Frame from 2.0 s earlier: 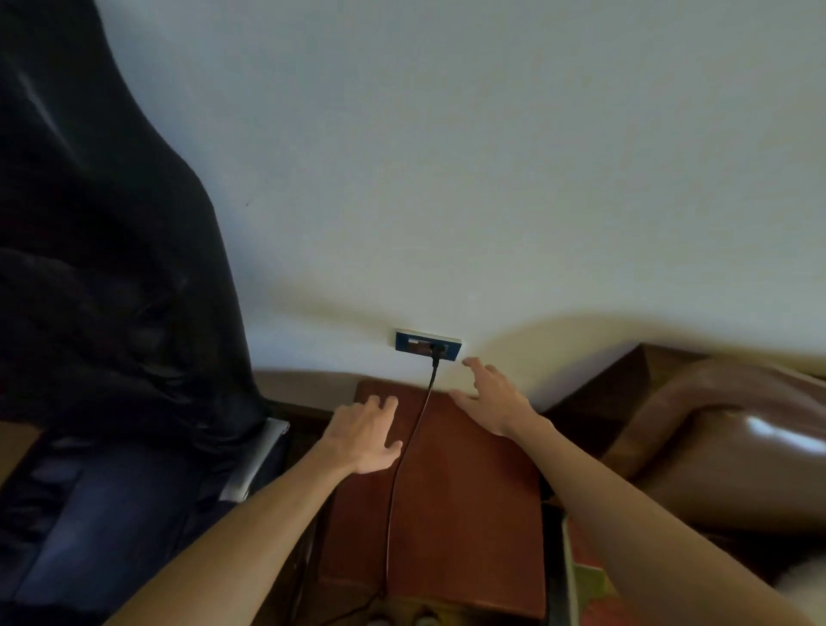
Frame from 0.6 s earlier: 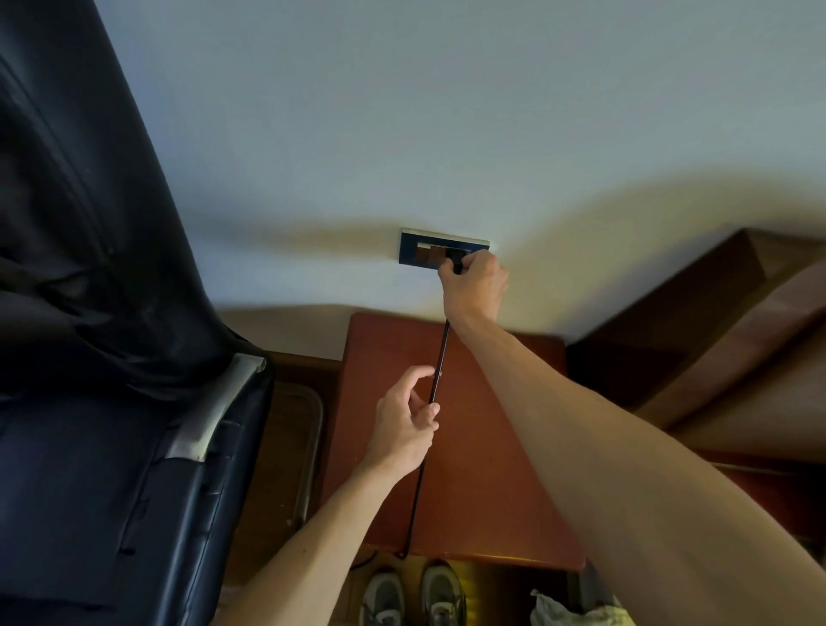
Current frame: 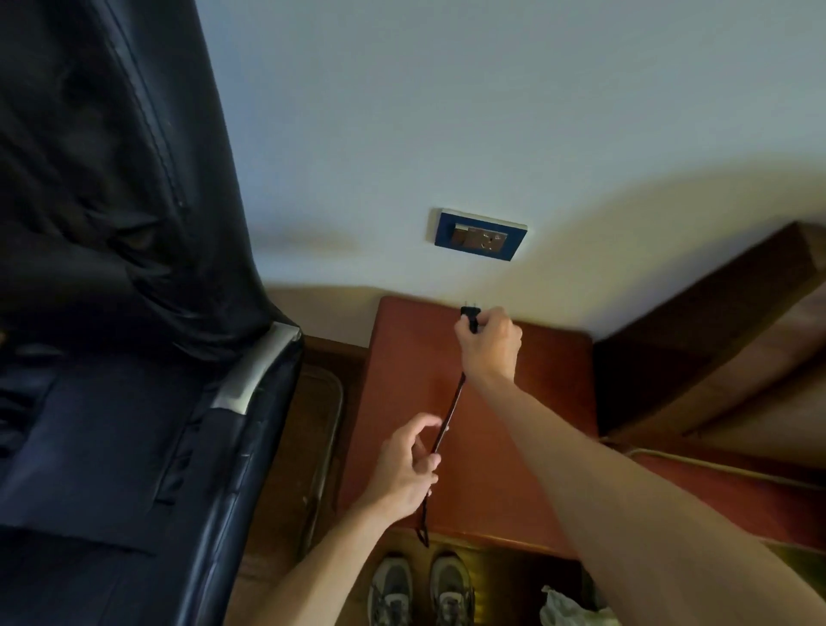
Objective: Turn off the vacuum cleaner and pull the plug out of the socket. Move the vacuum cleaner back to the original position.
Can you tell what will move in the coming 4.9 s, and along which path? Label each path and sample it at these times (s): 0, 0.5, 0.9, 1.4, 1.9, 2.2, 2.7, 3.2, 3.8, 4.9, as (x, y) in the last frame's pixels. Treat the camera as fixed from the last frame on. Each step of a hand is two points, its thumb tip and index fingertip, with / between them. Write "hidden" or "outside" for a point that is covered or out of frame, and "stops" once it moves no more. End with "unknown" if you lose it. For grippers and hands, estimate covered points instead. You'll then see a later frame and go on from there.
black power plug with cord: (471, 316) (468, 352) (361, 463) outside outside hidden outside outside outside outside
left hand: (438, 456)/(452, 426) (437, 510)/(449, 475) outside/(390, 614) outside outside outside outside outside outside outside
right hand: (465, 318)/(474, 325) (458, 345)/(465, 351) (352, 454)/(364, 453) outside outside unknown

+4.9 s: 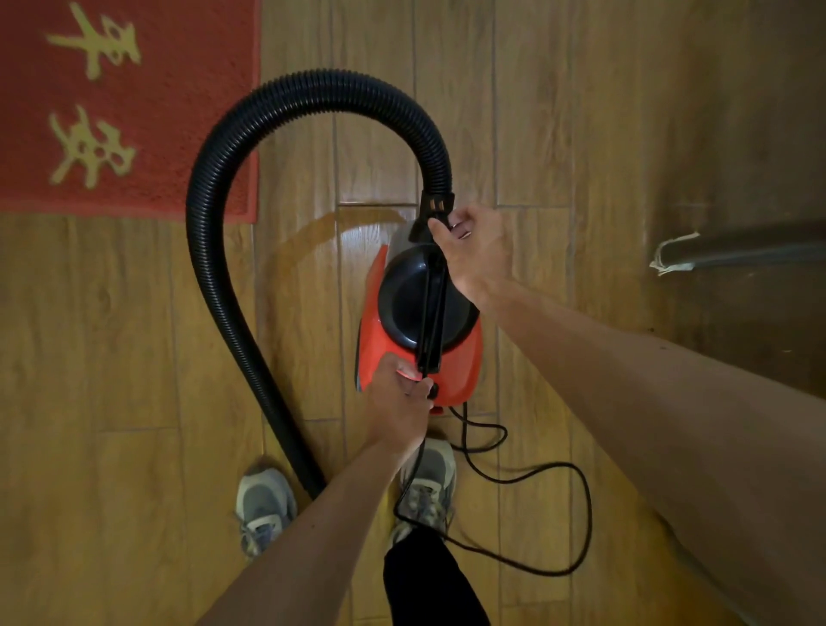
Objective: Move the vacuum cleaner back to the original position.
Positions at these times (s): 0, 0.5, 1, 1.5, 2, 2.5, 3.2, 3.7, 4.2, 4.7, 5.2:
black power plug with cord: (439, 218) (440, 229) (435, 231) (434, 230) (430, 232) (282, 31) hidden hidden hidden hidden hidden
red vacuum cleaner with black hose: (419, 318) (412, 317) (416, 319) (422, 315) (419, 319) (356, 269) hidden hidden hidden hidden hidden
left hand: (422, 379)/(413, 379) (422, 379)/(411, 373) (354, 371)/(320, 357) (247, 318)/(214, 299) (213, 321)/(181, 301) outside unknown
right hand: (433, 219)/(447, 227) (420, 282)/(449, 270) (418, 273)/(444, 263) (422, 270)/(445, 268) (420, 268)/(445, 266) (289, 107)/(333, 111) unknown

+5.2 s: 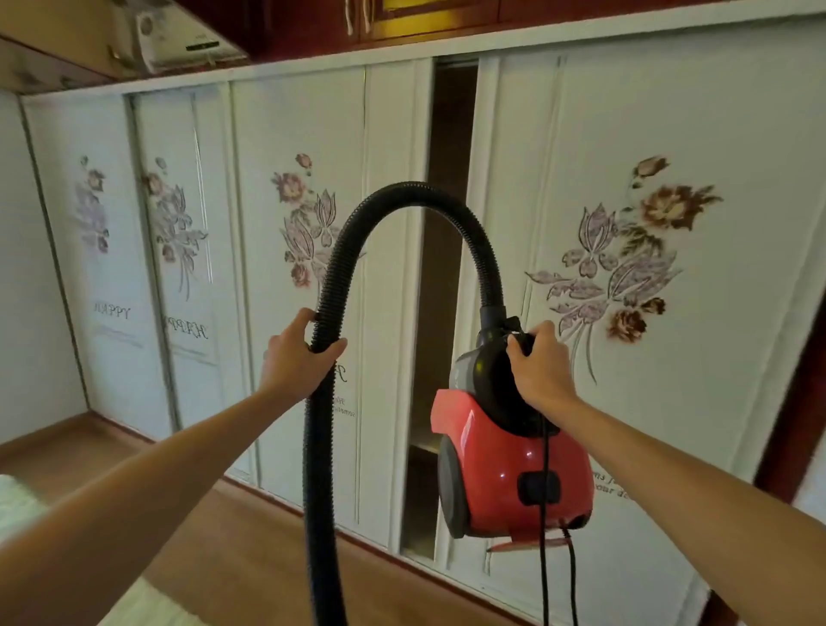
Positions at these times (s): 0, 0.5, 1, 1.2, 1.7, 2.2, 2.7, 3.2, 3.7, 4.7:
black power plug with cord: (512, 327) (419, 312) (351, 295) (319, 292) (250, 285) (186, 282) (143, 277) (108, 273) (83, 278) (50, 318)
red vacuum cleaner with black hose: (510, 445) (427, 387) (362, 352) (334, 343) (268, 326) (202, 318) (159, 309) (124, 301) (94, 303) (56, 331)
left hand: (343, 337)/(322, 323) (310, 328)/(292, 321) (267, 319)/(247, 314) (247, 308)/(229, 306) (180, 304)/(161, 302) (110, 299)/(90, 295) (69, 298)/(51, 295) (43, 291)/(24, 288) (23, 297)/(6, 294) outside
right hand: (513, 335)/(527, 340) (418, 317)/(426, 317) (351, 298)/(358, 300) (317, 295)/(325, 296) (249, 288)/(256, 289) (185, 284)/(192, 285) (142, 280)/(148, 280) (107, 275)/(113, 276) (83, 281)/(89, 282) (50, 320)/(55, 322)

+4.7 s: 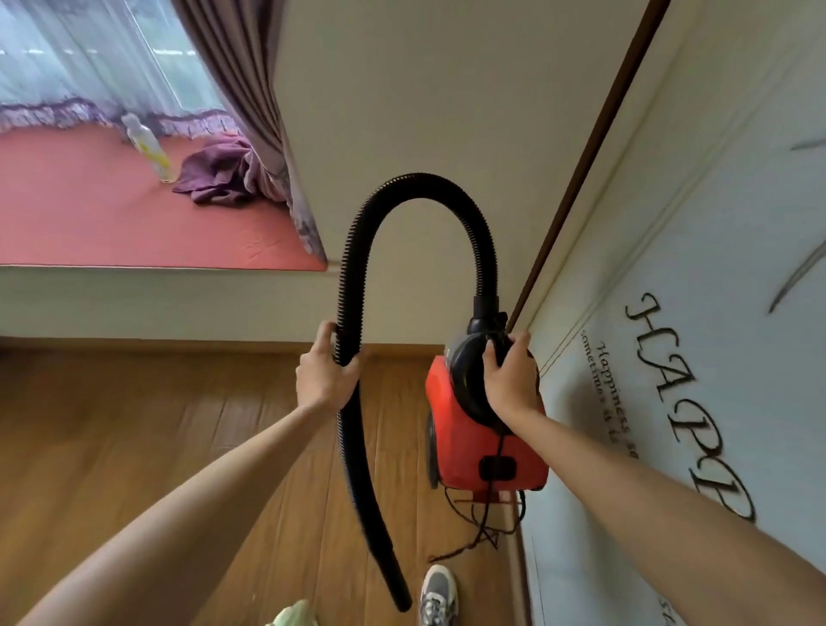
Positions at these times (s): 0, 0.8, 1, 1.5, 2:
black power plug with cord: (499, 323) (461, 357) (458, 361) (460, 371) (463, 375)
red vacuum cleaner with black hose: (481, 413) (440, 396) (439, 397) (446, 404) (450, 408)
left hand: (362, 347)/(343, 335) (392, 379)/(384, 370) (396, 385)/(387, 376) (401, 393)/(392, 385) (404, 398)/(395, 389)
right hand: (493, 340)/(505, 339) (456, 369)/(465, 371) (452, 372)/(461, 374) (456, 382)/(464, 384) (458, 387)/(466, 387)

